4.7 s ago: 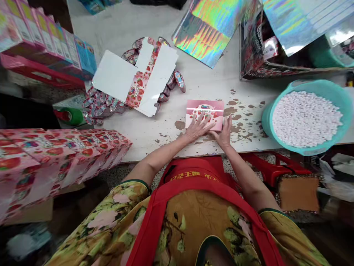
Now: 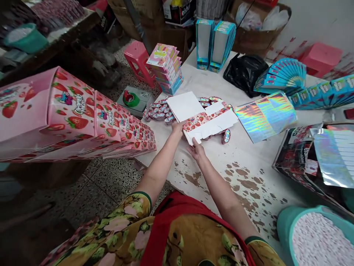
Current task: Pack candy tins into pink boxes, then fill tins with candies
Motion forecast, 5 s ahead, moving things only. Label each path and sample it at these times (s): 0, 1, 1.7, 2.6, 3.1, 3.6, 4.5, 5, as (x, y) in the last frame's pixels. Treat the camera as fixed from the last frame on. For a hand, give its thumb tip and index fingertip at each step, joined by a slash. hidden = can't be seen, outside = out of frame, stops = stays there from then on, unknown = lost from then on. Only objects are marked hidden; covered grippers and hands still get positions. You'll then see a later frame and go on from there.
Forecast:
strawberry-print folding box: (202, 118) (216, 181) (234, 192) (227, 193) (234, 203) (227, 184) (224, 171) (224, 166)
stack of flat box blanks: (203, 120) (218, 180) (215, 186) stops
left hand: (187, 122)/(183, 120) (193, 202)/(185, 206) (247, 230)/(236, 223) (229, 181)/(234, 173) (237, 184)/(243, 176) (234, 160)/(230, 162) (210, 160)/(215, 149) (212, 162)/(210, 151)
right hand: (192, 137)/(194, 138) (237, 205)/(245, 204) (250, 211)/(242, 207) (235, 220)/(233, 206) (248, 232)/(246, 221) (258, 216)/(254, 200) (213, 166)/(215, 167) (211, 156)/(212, 155)

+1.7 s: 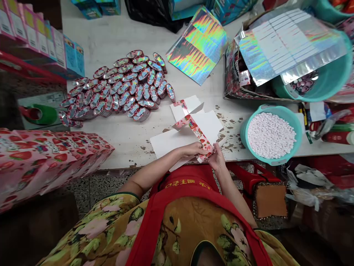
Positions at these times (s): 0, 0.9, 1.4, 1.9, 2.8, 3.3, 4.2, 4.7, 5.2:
strawberry-print folding box: (194, 135) (193, 140) (198, 143) (188, 133) (182, 124) (180, 119) (186, 120) stops
left hand: (211, 155)/(205, 156) (192, 130)/(194, 121) (196, 128)/(199, 117) (183, 109)/(183, 113) (157, 122)/(161, 110) (162, 123)/(160, 114) (169, 117)/(167, 118) (171, 119)/(172, 114) (173, 120)/(179, 119)
right hand: (214, 141)/(210, 142) (207, 155)/(204, 146) (215, 156)/(214, 150) (210, 140)/(207, 130) (172, 127)/(177, 126) (166, 118)/(170, 117) (177, 116)/(177, 119) (192, 121)/(196, 105) (182, 124)/(198, 105)

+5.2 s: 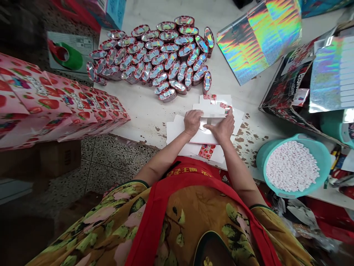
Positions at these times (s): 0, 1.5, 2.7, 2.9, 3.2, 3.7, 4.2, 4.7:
strawberry-print folding box: (210, 122) (211, 126) (232, 143) (225, 146) (216, 123) (238, 109) stops
bunch of oval candy tins: hidden hidden hidden (207, 82) (207, 82) (207, 82) (202, 73) (206, 71)
left hand: (199, 115)/(205, 115) (211, 127)/(214, 109) (227, 150)/(229, 145) (230, 193)/(227, 192) (204, 173)/(207, 176) (193, 119)/(196, 111) (172, 98)/(165, 82) (169, 104)/(164, 91)
right hand: (206, 121)/(231, 108) (200, 136)/(208, 127) (259, 149)/(234, 133) (257, 138)/(242, 134) (233, 128)/(234, 122) (247, 127)/(261, 123) (188, 74)/(212, 68) (200, 71)/(208, 65)

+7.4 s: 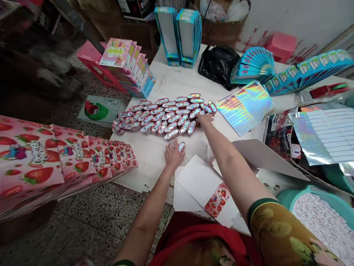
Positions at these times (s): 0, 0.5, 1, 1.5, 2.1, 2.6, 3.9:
strawberry-print folding box: (249, 159) (249, 159) (249, 159) (249, 159) (240, 167) (230, 164) (228, 170)
bunch of oval candy tins: (180, 148) (178, 151) (238, 184) (227, 170) (227, 173) (219, 174) hidden
bunch of oval candy tins: (201, 115) (202, 125) (259, 198) (231, 175) (231, 178) (229, 178) hidden
left hand: (181, 153)/(176, 142) (181, 153)/(172, 142) (230, 182)/(238, 173) (219, 170)/(229, 162) (225, 171)/(229, 154) unknown
right hand: (196, 116)/(210, 116) (199, 128)/(206, 118) (256, 208)/(261, 191) (229, 183)/(232, 166) (229, 177)/(246, 166) (245, 175)/(244, 167) (236, 184)/(238, 174)

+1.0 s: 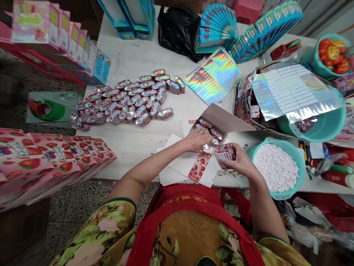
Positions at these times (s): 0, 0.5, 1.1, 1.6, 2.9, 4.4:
strawberry-print folding box: (213, 129) (213, 129) (210, 132) (203, 133) (202, 138) (199, 147)
bunch of oval candy tins: (206, 145) (198, 137) (198, 139) (192, 142) hidden hidden
bunch of oval candy tins: (226, 153) (206, 142) (207, 145) (206, 146) hidden hidden
left hand: (203, 147)/(210, 138) (195, 140)/(203, 131) (199, 139)/(201, 124) unknown
right hand: (221, 160)/(226, 147) (203, 148)/(205, 134) (203, 144)/(218, 131) (217, 138)/(217, 133) (210, 148)/(212, 140) (207, 144)/(204, 136)

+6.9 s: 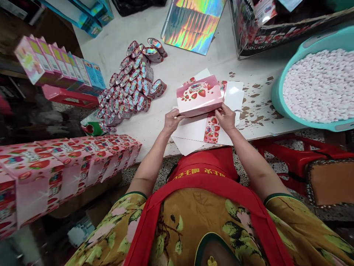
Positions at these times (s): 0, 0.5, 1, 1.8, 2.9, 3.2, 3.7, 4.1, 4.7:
strawberry-print folding box: (200, 97) (201, 97) (200, 96) (204, 93) (148, 146) stops
flat strawberry box blank: (209, 127) (209, 127) (209, 127) (209, 127) (207, 122) (211, 121) (229, 97) (202, 95) (199, 102)
left hand: (186, 114)/(184, 118) (187, 118)/(183, 115) (201, 114)/(206, 100) (193, 103)/(180, 99) unknown
right hand: (218, 111)/(217, 102) (217, 111)/(217, 102) (216, 111)/(220, 100) (210, 102)/(214, 99) (205, 142)/(207, 143) (216, 140)/(214, 144) (239, 123)/(229, 129) (212, 95)/(213, 98) (215, 97)/(216, 101)

